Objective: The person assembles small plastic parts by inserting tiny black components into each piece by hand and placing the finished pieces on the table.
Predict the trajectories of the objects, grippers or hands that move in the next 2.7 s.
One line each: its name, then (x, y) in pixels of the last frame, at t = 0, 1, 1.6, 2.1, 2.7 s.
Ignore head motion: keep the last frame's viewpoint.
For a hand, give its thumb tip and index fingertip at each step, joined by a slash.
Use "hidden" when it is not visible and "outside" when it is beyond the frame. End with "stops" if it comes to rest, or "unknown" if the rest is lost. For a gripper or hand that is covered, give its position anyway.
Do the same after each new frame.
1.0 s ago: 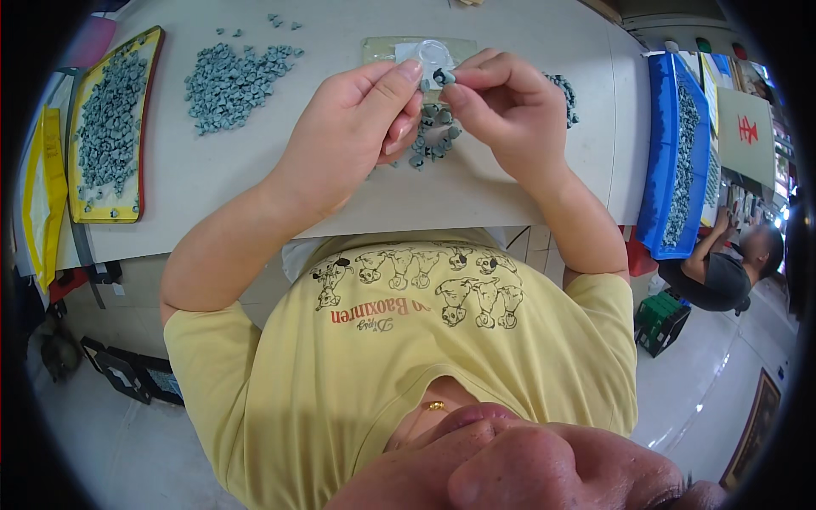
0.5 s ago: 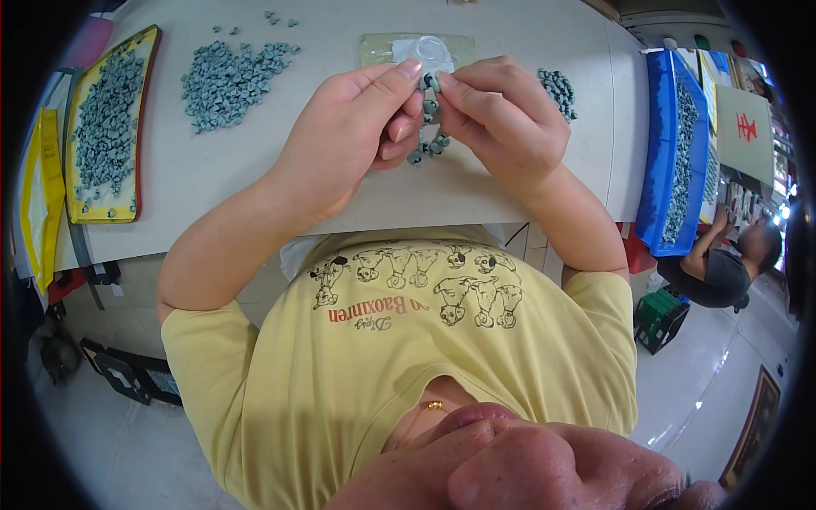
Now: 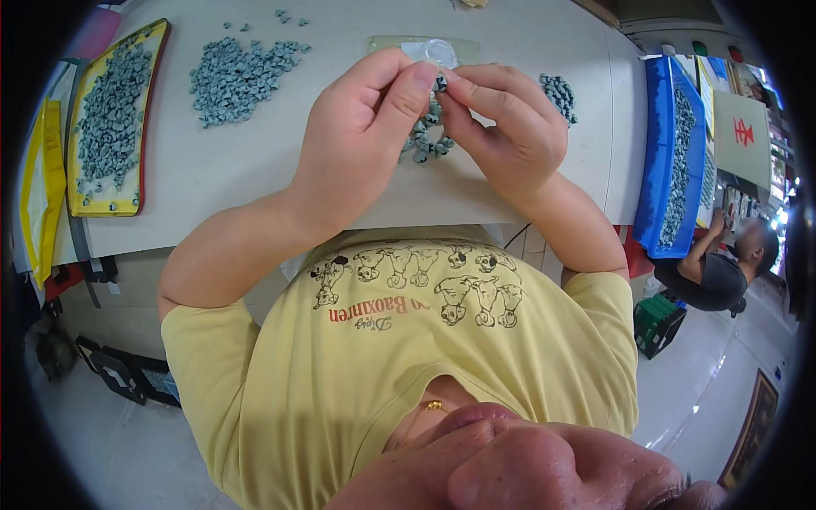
small gray-blue plastic piece: (439, 84) (456, 73) (447, 71) hidden hidden
left hand: (426, 71)/(425, 104) (441, 81)/(444, 103) (438, 74)/(437, 94) (446, 119)/(419, 123) (375, 322)/(361, 321)
right hand: (444, 91)/(453, 80) (463, 84)/(471, 73) (461, 83)/(461, 71) (495, 141)/(505, 99) (636, 158)/(607, 183)

